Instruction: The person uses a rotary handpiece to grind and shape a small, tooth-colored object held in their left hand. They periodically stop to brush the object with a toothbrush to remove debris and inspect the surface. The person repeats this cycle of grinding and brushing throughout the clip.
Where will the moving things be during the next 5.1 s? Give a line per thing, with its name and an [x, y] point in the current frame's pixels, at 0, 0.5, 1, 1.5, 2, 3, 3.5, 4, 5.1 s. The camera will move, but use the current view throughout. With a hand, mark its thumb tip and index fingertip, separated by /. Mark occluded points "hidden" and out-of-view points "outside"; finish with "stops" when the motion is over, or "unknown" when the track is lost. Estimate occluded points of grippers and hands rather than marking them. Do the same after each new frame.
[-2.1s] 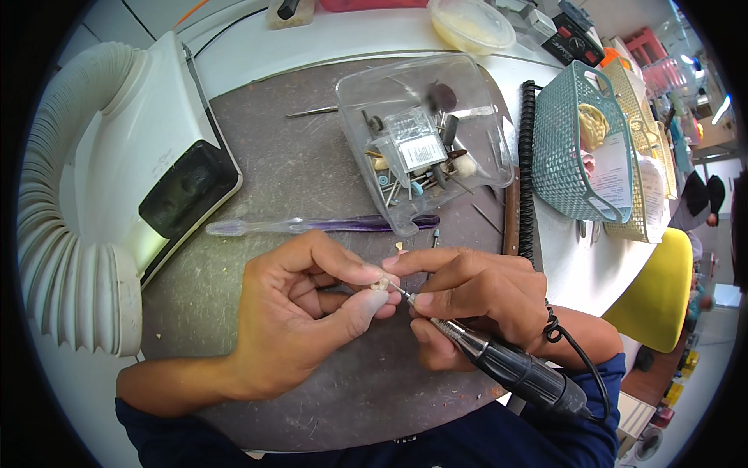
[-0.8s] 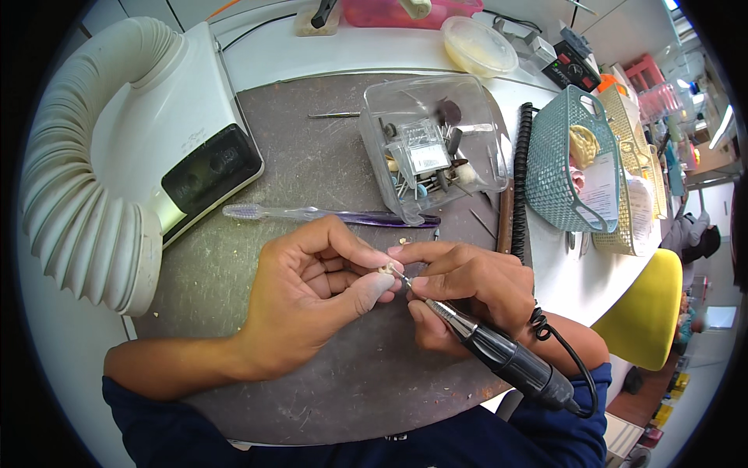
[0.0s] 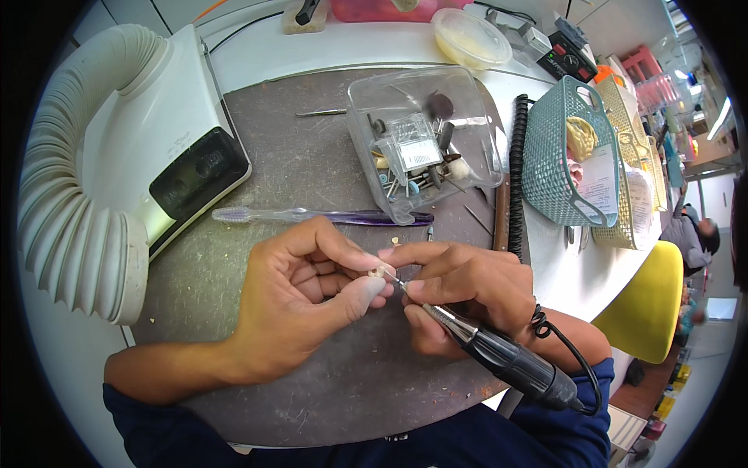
small tooth-colored dental crown: [379, 271] [379, 271] [379, 274] [376, 268] [377, 254] [382, 269] stops
left hand: [377, 283]/[362, 264] [376, 285]/[364, 264] [375, 286]/[363, 266] [377, 281]/[360, 264] [369, 265]/[361, 251] [378, 274]/[374, 260] stops

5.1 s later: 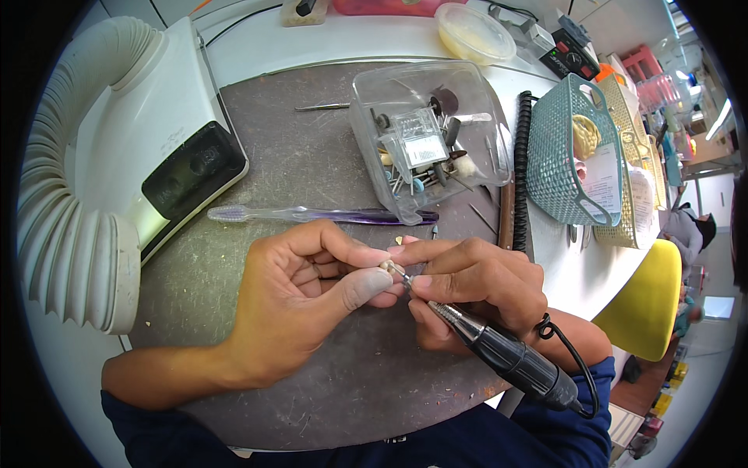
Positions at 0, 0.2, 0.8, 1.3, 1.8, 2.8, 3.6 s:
small tooth-colored dental crown: [387, 267] [387, 266] [386, 266] [385, 264] [385, 264] [374, 255] [376, 266]
black and silver rotary handpiece: [499, 351] [498, 351] [498, 352] [501, 350] [498, 351] [503, 334] [507, 344]
left hand: [381, 277]/[374, 260] [379, 278]/[374, 261] [379, 278]/[374, 261] [382, 273]/[373, 258] [380, 272]/[374, 259] [367, 260]/[367, 247] [366, 269]/[373, 254]
right hand: [408, 303]/[419, 284] [409, 302]/[420, 283] [409, 302]/[423, 285] [411, 295]/[423, 281] [406, 302]/[418, 279] [415, 280]/[429, 258] [411, 303]/[438, 284]

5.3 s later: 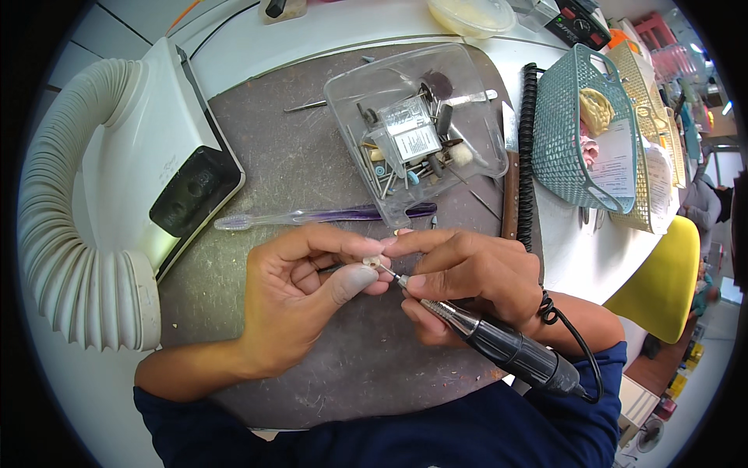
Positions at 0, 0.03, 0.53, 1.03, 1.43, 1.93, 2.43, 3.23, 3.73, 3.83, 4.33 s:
small tooth-colored dental crown: [372, 262] [373, 263] [378, 270] [379, 269] [378, 267] [374, 263] [376, 239] [419, 254] [405, 245] [402, 243] [387, 234]
black and silver rotary handpiece: [496, 342] [496, 341] [495, 341] [497, 338] [497, 338] [506, 327] [564, 287] [486, 270] [452, 346] stops
clear and purple toothbrush: [326, 215] [326, 215] [326, 215] [326, 215] [326, 215] [326, 215] [326, 215] [326, 215] [326, 215] [320, 199] [503, 274]
left hand: [369, 272]/[366, 250] [369, 273]/[366, 251] [369, 281]/[376, 257] [370, 277]/[380, 257] [369, 275]/[379, 254] [369, 271]/[374, 250] [375, 244]/[384, 227] [414, 264]/[418, 252] [424, 396]/[440, 394] [423, 396]/[441, 394] [387, 252]/[398, 235]
right hand: [404, 310]/[416, 285] [405, 311]/[416, 286] [404, 315]/[410, 287] [410, 316]/[410, 281] [410, 312]/[410, 282] [414, 290]/[424, 263] [455, 223]/[463, 234] [485, 288]/[523, 248] [365, 219]/[350, 191] [363, 212]/[347, 183] [496, 267]/[512, 247]

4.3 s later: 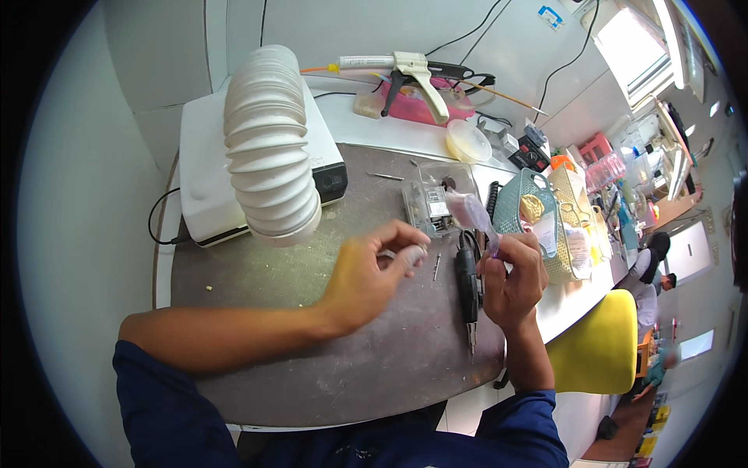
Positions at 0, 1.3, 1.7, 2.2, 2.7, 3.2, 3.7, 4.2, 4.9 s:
small tooth-colored dental crown: [422, 248] [407, 243] [411, 242] [391, 252] hidden hidden hidden [389, 258] [391, 260]
clear and purple toothbrush: [492, 238] [471, 228] [475, 249] [465, 255] [439, 266] [430, 267] [445, 264] [469, 261] [474, 261]
left hand: [422, 257]/[426, 251] [406, 245]/[409, 236] [412, 248]/[412, 239] [396, 258]/[395, 251] [394, 264]/[391, 255] stops
right hand: [484, 254]/[492, 235] [495, 240]/[491, 227] [489, 254]/[492, 241] [482, 264]/[484, 247] [467, 273]/[461, 253] [461, 275]/[455, 254] [471, 272]/[466, 251] [496, 270]/[487, 248] [497, 270]/[489, 250]

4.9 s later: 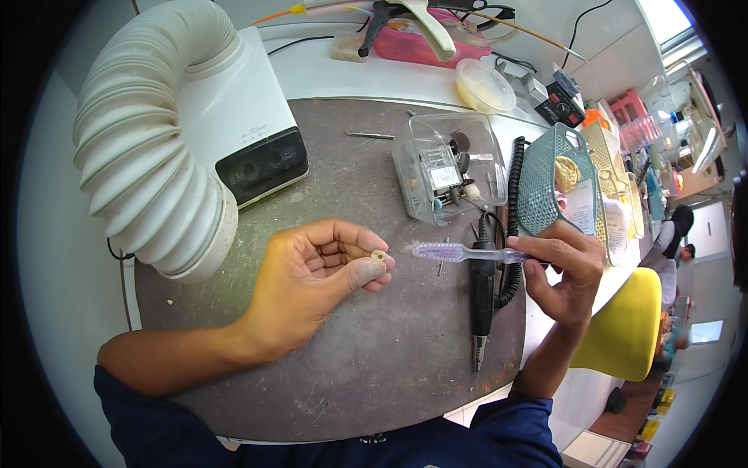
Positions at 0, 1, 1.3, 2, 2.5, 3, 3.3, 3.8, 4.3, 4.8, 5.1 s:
small tooth-colored dental crown: [379, 255] [371, 241] hidden hidden hidden [381, 245] [382, 244] [382, 243] [381, 242] [382, 246] [385, 252]
clear and purple toothbrush: [494, 254] [473, 252] [429, 261] [458, 254] [440, 255] [494, 242] [433, 263] [482, 237] [513, 255] [485, 233] [482, 230]
left hand: [380, 263]/[381, 249] [372, 251]/[375, 232] [381, 263]/[380, 248] [375, 249]/[381, 239] [378, 256]/[385, 244] [379, 254]/[385, 239] [383, 260]/[388, 242] [379, 254]/[383, 232] [377, 249]/[380, 236] [378, 256]/[383, 236] [377, 254]/[388, 239]
right hand: [524, 263]/[515, 239] [512, 259]/[503, 235] [473, 270]/[464, 244] [491, 261]/[482, 237] [479, 264]/[469, 239] [521, 254]/[517, 229] [480, 268]/[472, 244] [514, 251]/[509, 224] [520, 263]/[518, 235] [513, 252]/[510, 223] [511, 251]/[508, 222]

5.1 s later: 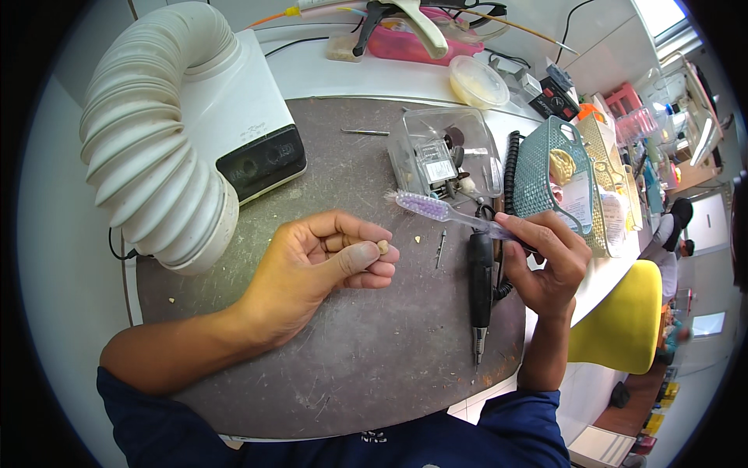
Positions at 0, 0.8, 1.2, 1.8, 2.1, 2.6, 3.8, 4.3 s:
small tooth-colored dental crown: [382, 247] [379, 245] hidden hidden hidden hidden [387, 272] [392, 277]
black and silver rotary handpiece: [480, 290] [480, 290] [480, 290] [478, 271] [575, 272] [502, 289] [501, 320] [502, 317]
clear and purple toothbrush: [477, 222] [480, 230] [391, 251] [374, 232] stops
left hand: [374, 249]/[384, 234] [377, 254]/[374, 240] [396, 371]/[398, 362] [386, 332]/[404, 330] [389, 292]/[400, 287] [386, 237]/[395, 230] [385, 286]/[383, 260] [391, 293]/[390, 265]
right hand: [508, 243]/[504, 214] [506, 249]/[503, 226] [443, 260]/[446, 244] [468, 301]/[498, 317] [578, 296]/[556, 309] [457, 288]/[418, 251] [431, 296]/[439, 275] [435, 302]/[446, 270]

